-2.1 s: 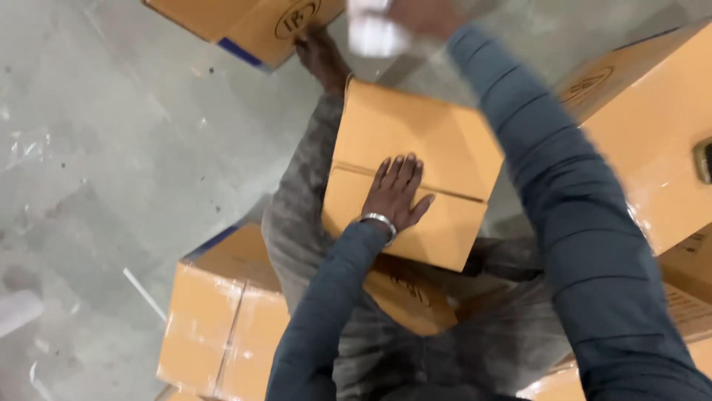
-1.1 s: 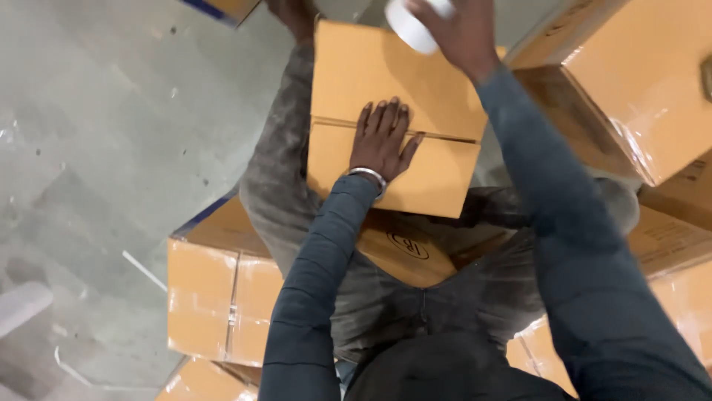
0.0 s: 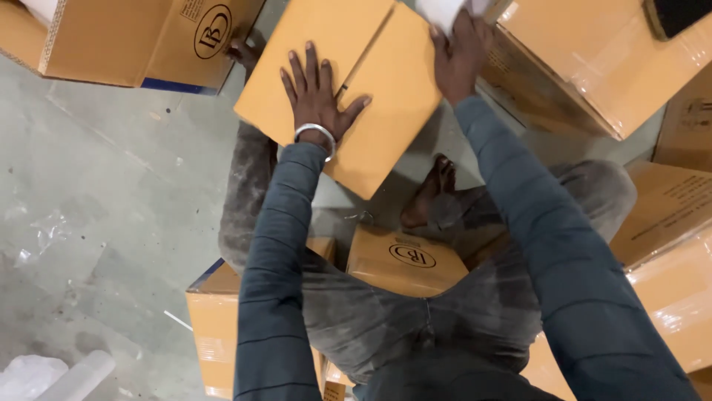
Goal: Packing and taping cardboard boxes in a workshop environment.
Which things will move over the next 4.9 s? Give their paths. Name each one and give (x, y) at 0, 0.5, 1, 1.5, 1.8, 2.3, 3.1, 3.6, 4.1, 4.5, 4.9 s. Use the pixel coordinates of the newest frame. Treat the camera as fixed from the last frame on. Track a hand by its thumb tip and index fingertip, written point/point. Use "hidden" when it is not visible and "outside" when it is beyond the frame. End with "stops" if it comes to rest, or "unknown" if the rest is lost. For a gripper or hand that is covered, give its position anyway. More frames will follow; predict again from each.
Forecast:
tan cardboard box: (347, 87) (327, 95) (325, 95) (326, 97) (321, 99) (331, 95) (331, 105) (320, 105) (321, 105) (335, 109) (351, 139)
roll of clear tape: (447, 11) outside (426, 21) (546, 52) (425, 109) outside (438, 139) (427, 132) (399, 48) outside (480, 105)
left hand: (369, 99)/(323, 60) (357, 110)/(300, 102) (348, 102)/(296, 86) (343, 107)/(296, 89) (343, 105)/(298, 89) (349, 107)/(307, 88) (342, 114)/(308, 92) (343, 115)/(311, 94) (336, 114)/(304, 93) (343, 121)/(315, 94) (356, 152)/(360, 117)
right hand: (438, 28)/(460, 5) (334, 3)/outside outside (521, 80)/(541, 58) (415, 103)/(434, 94) outside (438, 129)/(439, 132) (430, 127)/(439, 127) unknown

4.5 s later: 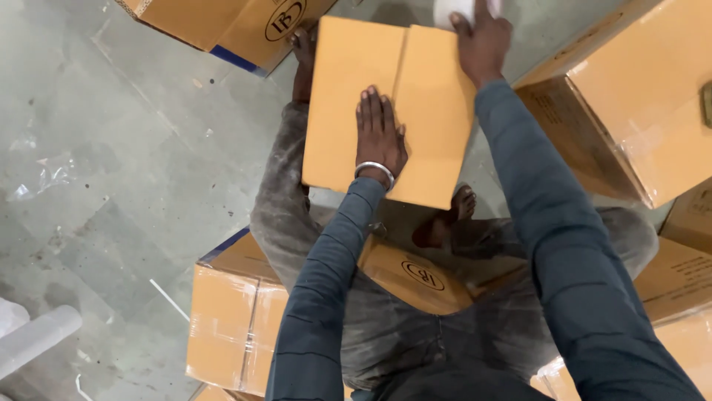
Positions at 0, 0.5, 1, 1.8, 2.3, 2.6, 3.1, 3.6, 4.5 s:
tan cardboard box: (392, 111) (404, 145) (407, 143) (409, 139) (408, 137) (405, 137) (404, 138) (409, 132) (410, 128)
roll of clear tape: (462, 11) (537, 138) (530, 164) (536, 110) (533, 110) (532, 110) (533, 110) (429, 130) (426, 131)
left hand: (400, 124)/(381, 92) (407, 157)/(422, 124) (415, 157)/(405, 125) (408, 140)/(402, 130) (408, 132)/(328, 116) (405, 134)/(341, 114) (407, 163)/(358, 115) (413, 150)/(365, 106) (442, 130)/(435, 96)
right hand: (455, 15)/outside (509, 141)/(555, 139) (504, 171)/(528, 167) (510, 131)/(542, 118) (505, 130)/(535, 117) (494, 126)/(513, 117) (507, 127)/(532, 114) (440, 138)/(437, 123) (430, 148)/(435, 133)

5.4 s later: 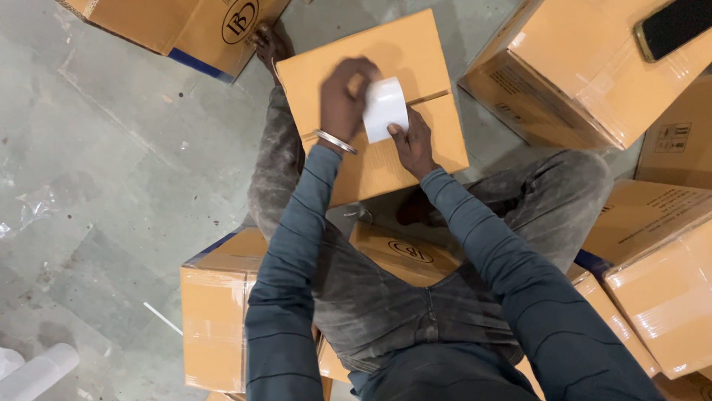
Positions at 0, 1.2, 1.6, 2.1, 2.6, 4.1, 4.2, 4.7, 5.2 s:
left hand: (372, 78)/(372, 73) (380, 88)/(373, 85) (378, 90)/(373, 74) (379, 94)/(374, 85) (372, 75)/(368, 77) (355, 22)/(351, 32) (354, 23)/(350, 32) (357, 45)/(343, 48) (369, 19)/(364, 41)
right hand: (390, 124)/(395, 107) (390, 123)/(392, 107) (389, 122)/(392, 105) (390, 122)/(394, 104) (375, 143)/(379, 115) (389, 134)/(387, 114) stops

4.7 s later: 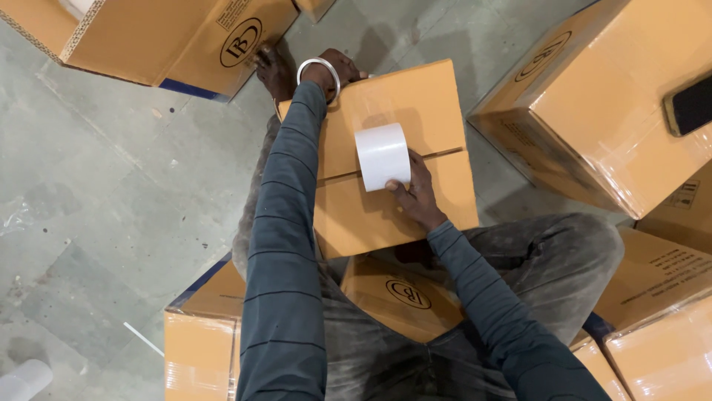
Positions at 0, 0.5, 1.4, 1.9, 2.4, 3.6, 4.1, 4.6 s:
tan cardboard box: (382, 163) (382, 153) (373, 123) (376, 126) (375, 120) (370, 96) (370, 96) (377, 92)
roll of clear tape: (383, 157) (384, 149) (374, 104) (401, 220) (402, 225) hidden hidden (421, 220)
left hand: (363, 75)/(349, 77) (376, 61)/(370, 78) (356, 155)/(344, 122) (355, 149)/(347, 117) (354, 146)/(344, 116) (415, 186)/(414, 174) (414, 188)/(411, 186) (403, 194)/(416, 184)
right hand: (386, 181)/(386, 158) (386, 179)/(386, 156) (378, 123)/(382, 103) (396, 200)/(404, 191) (399, 212)/(404, 208) (395, 200)/(398, 186) (400, 196)/(402, 187) (434, 213)/(434, 210)

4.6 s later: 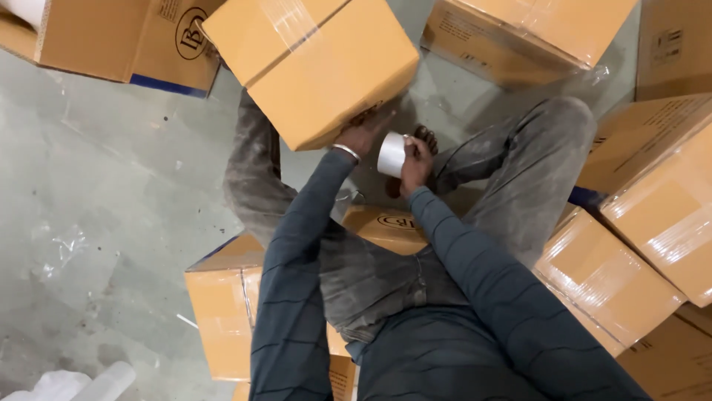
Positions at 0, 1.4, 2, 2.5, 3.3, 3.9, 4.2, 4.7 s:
tan cardboard box: (311, 47) (336, 119) (318, 128) (354, 119) (369, 126) (357, 139) (338, 110) (345, 100)
roll of clear tape: (394, 155) (414, 186) (295, 133) (301, 129) (318, 115) (314, 131) (408, 122) (438, 140)
left hand: (371, 137)/(380, 124) (296, 122)/(264, 107) (271, 114)/(270, 111) (277, 107)/(279, 105) (295, 84)/(311, 101) (287, 85)/(294, 108) (259, 63)/(262, 80) (260, 55)/(265, 74)
right hand: (402, 143)/(403, 141) (399, 180)/(393, 168) (286, 147)/(260, 99) (276, 120)/(281, 109) (291, 115)/(294, 103) (302, 134)/(287, 110) (397, 129)/(387, 118) (424, 137)/(423, 133)

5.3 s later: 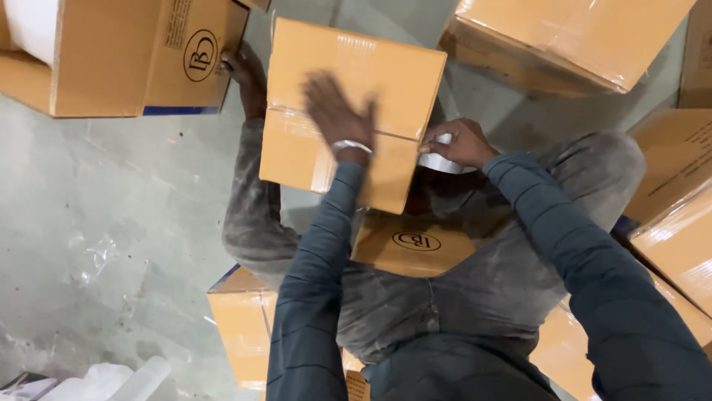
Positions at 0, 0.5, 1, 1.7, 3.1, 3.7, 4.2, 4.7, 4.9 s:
tan cardboard box: (348, 117) (344, 120) (346, 103) (342, 101) (343, 112) (313, 103) stops
roll of clear tape: (443, 155) (439, 151) (449, 142) (435, 154) (435, 146) (419, 71) (389, 79) (402, 97) (394, 93)
left hand: (381, 100)/(333, 77) (437, 136)/(410, 95) (443, 119)/(433, 114) (436, 108)/(433, 111) (304, 138)/(253, 129) (320, 143)/(271, 128) (368, 62)/(368, 57) outside outside
right hand: (427, 149)/(428, 143) (426, 148)/(427, 137) (435, 135)/(436, 111) (436, 131)/(441, 115) (442, 121)/(440, 122) (422, 54)/(419, 56) (384, 80)/(384, 40) (393, 121)/(403, 61) (383, 111)/(391, 57)

